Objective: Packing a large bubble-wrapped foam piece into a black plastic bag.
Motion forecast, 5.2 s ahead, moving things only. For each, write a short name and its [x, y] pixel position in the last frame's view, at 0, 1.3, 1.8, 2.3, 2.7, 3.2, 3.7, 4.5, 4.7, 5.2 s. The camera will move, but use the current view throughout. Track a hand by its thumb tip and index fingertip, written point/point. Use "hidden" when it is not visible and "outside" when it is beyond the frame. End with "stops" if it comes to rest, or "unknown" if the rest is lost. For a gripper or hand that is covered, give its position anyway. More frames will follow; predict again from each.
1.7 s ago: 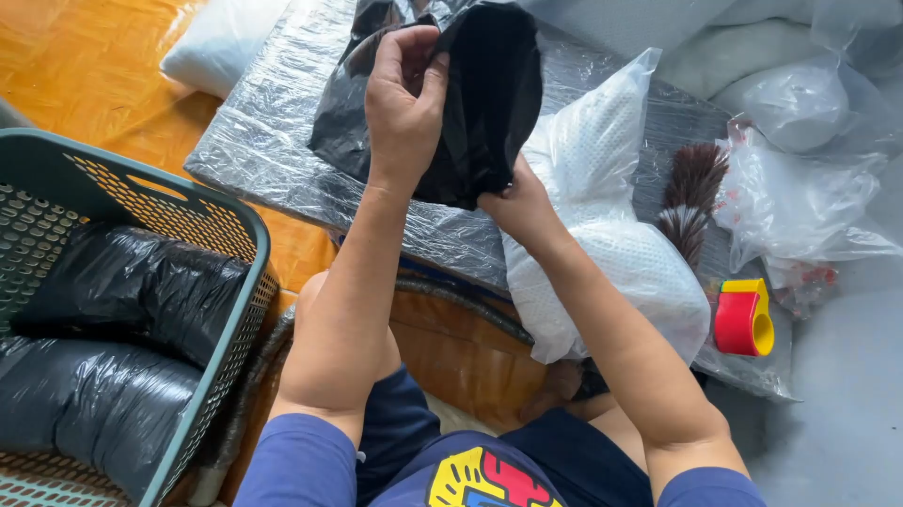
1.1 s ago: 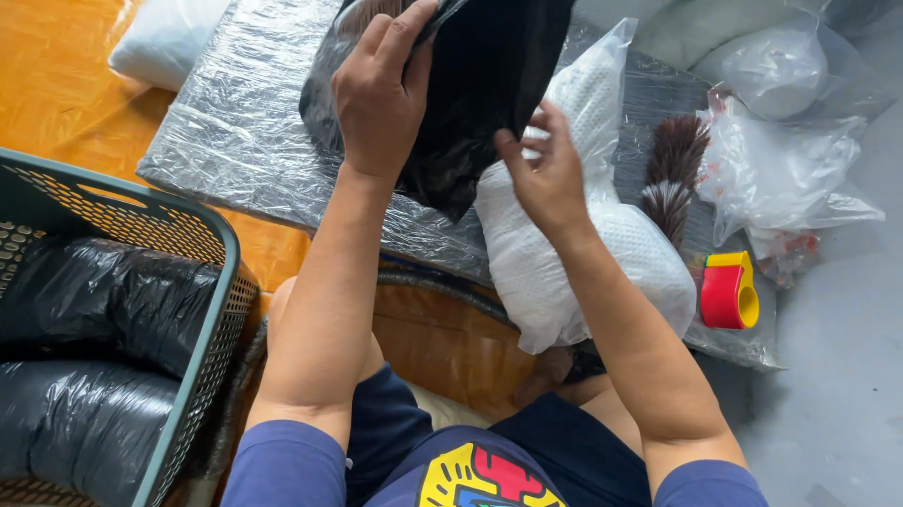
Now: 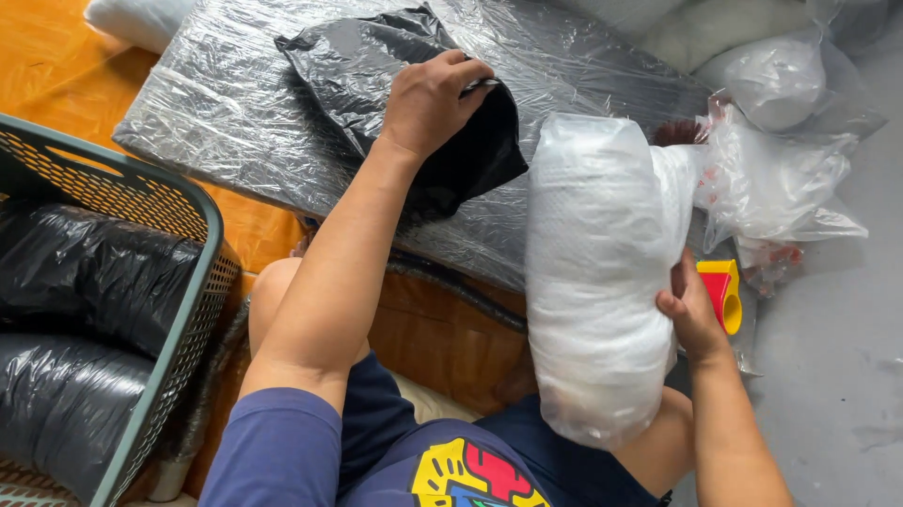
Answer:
black plastic bag: [388, 99] [475, 108] [471, 98] [485, 103] [486, 95] [485, 105] [566, 83] [596, 90] [584, 100] [561, 94]
white bubble-wrapped foam piece: [604, 268] [526, 310] [534, 301] [522, 298] [520, 287] [519, 290] [554, 231] [563, 210] [557, 214] [546, 205]
left hand: [492, 84]/[487, 77] [454, 174]/[443, 167] [438, 179]/[442, 174] [449, 141]/[450, 137] [448, 151]/[435, 152] [477, 167]/[445, 169] [532, 183]/[482, 128] [523, 229]/[477, 108] [528, 233]/[489, 109] [527, 228]/[470, 132]
right hand: [663, 294]/[659, 237] [587, 297]/[573, 231] [594, 294]/[567, 242] [576, 291]/[570, 233] [572, 274]/[580, 225] [566, 270]/[587, 224] [550, 264]/[644, 204] [698, 201]/[712, 140] [651, 192]/[680, 155] [611, 171]/[665, 142]

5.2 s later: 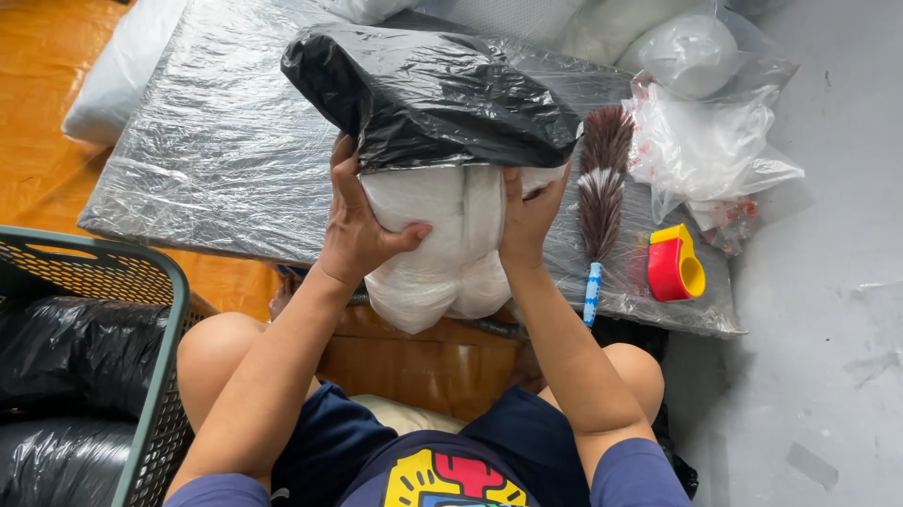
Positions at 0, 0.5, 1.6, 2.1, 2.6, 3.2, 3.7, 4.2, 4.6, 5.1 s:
black plastic bag: [437, 106] [333, 71] [333, 81] [365, 105] [362, 132] [353, 127] [367, 125] [406, 123] [417, 117] [415, 97]
white bubble-wrapped foam piece: [444, 204] [432, 185] [475, 183] [488, 334] [474, 310] [454, 295] [459, 293] [463, 284] [457, 272] [476, 257]
left hand: [437, 229]/[368, 154] [407, 192]/[349, 133] [354, 117]/[340, 121] [364, 55]/[359, 54] [406, 177]/[412, 171] [342, 191]/[343, 181] [355, 181]/[355, 175] [358, 217]/[355, 205] [352, 200]/[350, 189] [371, 184]/[366, 165]
right hand: [501, 163]/[548, 128] [481, 216]/[533, 141] [481, 212]/[561, 152] [605, 382]/[546, 253] [550, 321]/[509, 190] [491, 284]/[481, 201] [487, 283]/[487, 206] [486, 266]/[505, 202] [486, 260]/[508, 199] [527, 250]/[525, 204]

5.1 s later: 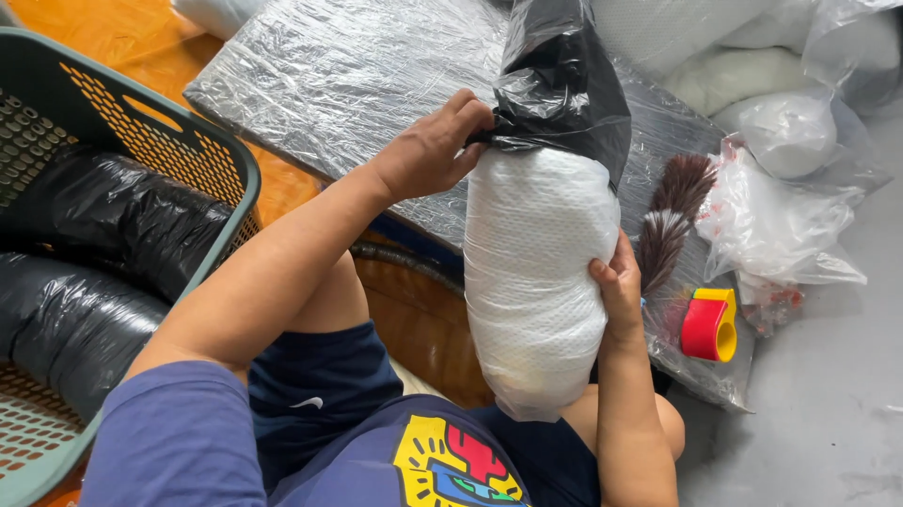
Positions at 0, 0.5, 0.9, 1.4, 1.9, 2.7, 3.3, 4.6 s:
black plastic bag: [562, 82] [558, 91] [561, 101] [560, 105] [607, 106] [681, 96] [575, 106] [669, 136]
white bubble-wrapped foam piece: [540, 253] [538, 257] [525, 255] [521, 259] [536, 239] [611, 197] [565, 234] [576, 246]
left hand: [482, 150]/[488, 130] [480, 168]/[488, 160] [497, 155]/[504, 153] [513, 171]/[517, 167] [540, 193]/[527, 183] [607, 138]/[543, 77] [528, 208]/[479, 100] [566, 224]/[534, 104]
right hand: [597, 263]/[604, 220] [590, 251]/[606, 214] [568, 250]/[594, 217] [555, 247]/[586, 217] [552, 257]/[622, 227] [552, 213]/[661, 208] [503, 276]/[567, 247] [611, 250]/[681, 187]

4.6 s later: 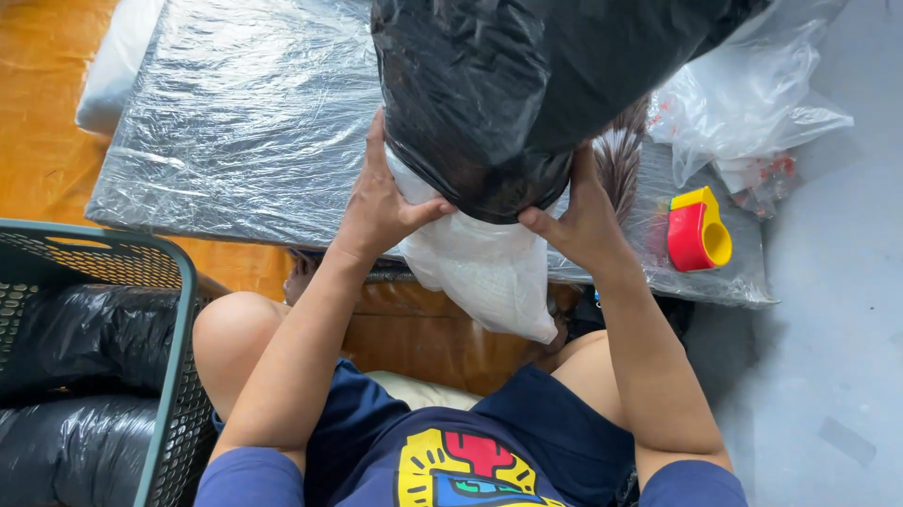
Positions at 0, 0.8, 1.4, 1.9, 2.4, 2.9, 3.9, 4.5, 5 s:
black plastic bag: [522, 77] [609, 78] [614, 74] [615, 67] [618, 73] [625, 78] [633, 68] [620, 111] [611, 126]
white bubble-wrapped foam piece: [480, 225] [528, 203] [532, 197] [535, 198] [528, 206] [519, 215] [535, 235] [531, 255] [526, 266]
left hand: [457, 209]/[378, 100] [506, 205]/[452, 137] [541, 200]/[483, 153] [562, 196]/[502, 153] [568, 198]/[510, 159] [538, 183]/[506, 162] [542, 213]/[451, 82] [528, 253]/[448, 123] [514, 271]/[442, 147]
right hand: [513, 217]/[569, 121] [579, 203]/[621, 158] [577, 188]/[601, 174] [584, 157]/[582, 140] [577, 174]/[580, 151] [545, 198]/[539, 184] [626, 167]/[656, 143] [640, 247]/[670, 216] [631, 245]/[657, 198]

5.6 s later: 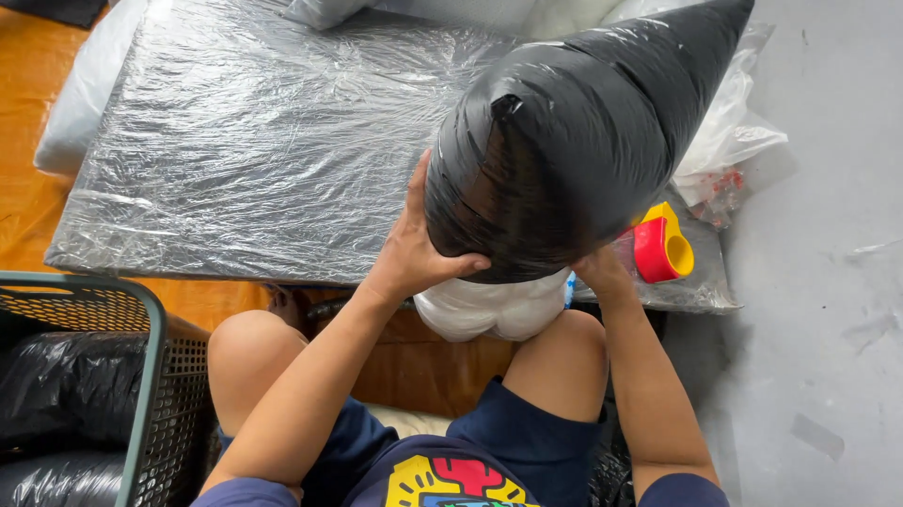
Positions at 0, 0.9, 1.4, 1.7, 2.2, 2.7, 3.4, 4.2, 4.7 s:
black plastic bag: [564, 148] [506, 125] [450, 125] [430, 115] [406, 120] [398, 120] [398, 120] [444, 114] [476, 110]
white bubble-wrapped foam piece: [501, 282] [486, 252] [466, 253] [460, 248] [451, 248] [444, 237] [444, 236] [464, 231] [473, 230]
left hand: [496, 270]/[422, 143] [454, 229]/[387, 180] [416, 215]/[384, 210] [419, 210]/[364, 168] [471, 236]/[443, 198] [461, 223]/[438, 190] [469, 216]/[436, 192] [507, 265]/[472, 202] [464, 225]/[409, 179]
right hand: [584, 245]/[598, 193] [500, 213]/[564, 177] [504, 220]/[520, 200] [480, 206]/[510, 197] [489, 193]/[497, 188] [468, 169]/[473, 166] [464, 184]/[479, 181] [470, 173]/[475, 165] [518, 186]/[515, 180]

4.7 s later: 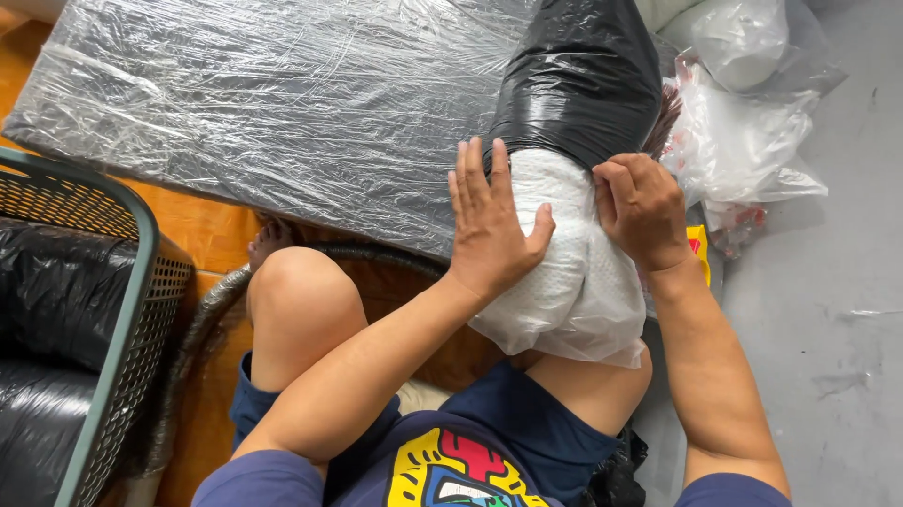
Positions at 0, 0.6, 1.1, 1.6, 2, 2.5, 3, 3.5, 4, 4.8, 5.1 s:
black plastic bag: [581, 82] [591, 92] [591, 91] [606, 85] [655, 87] [629, 100] [632, 107] [610, 118] [584, 108] [581, 69] [580, 68]
white bubble-wrapped foam piece: [557, 218] [560, 225] [557, 229] [565, 223] [554, 225] [548, 226] [543, 229] [542, 232] [538, 223] [537, 176] [555, 185]
left hand: [546, 210]/[500, 144] [562, 220]/[526, 192] [555, 223]/[520, 190] [580, 137]/[505, 133] [566, 175]/[536, 23] [555, 193]/[523, 56] [551, 206]/[514, 67] [528, 219]/[490, 93] [520, 199]/[480, 96] [526, 135]/[490, 114] [610, 278]/[589, 162]
right hand: [599, 178]/[599, 171] [563, 192]/[560, 168] [559, 194]/[556, 179] [638, 142]/[603, 153] [586, 207]/[622, 176] [588, 221]/[617, 147] [572, 222]/[596, 161] [562, 232]/[577, 178] [571, 222]/[591, 167] [594, 178]/[602, 156] [593, 186]/[609, 145]

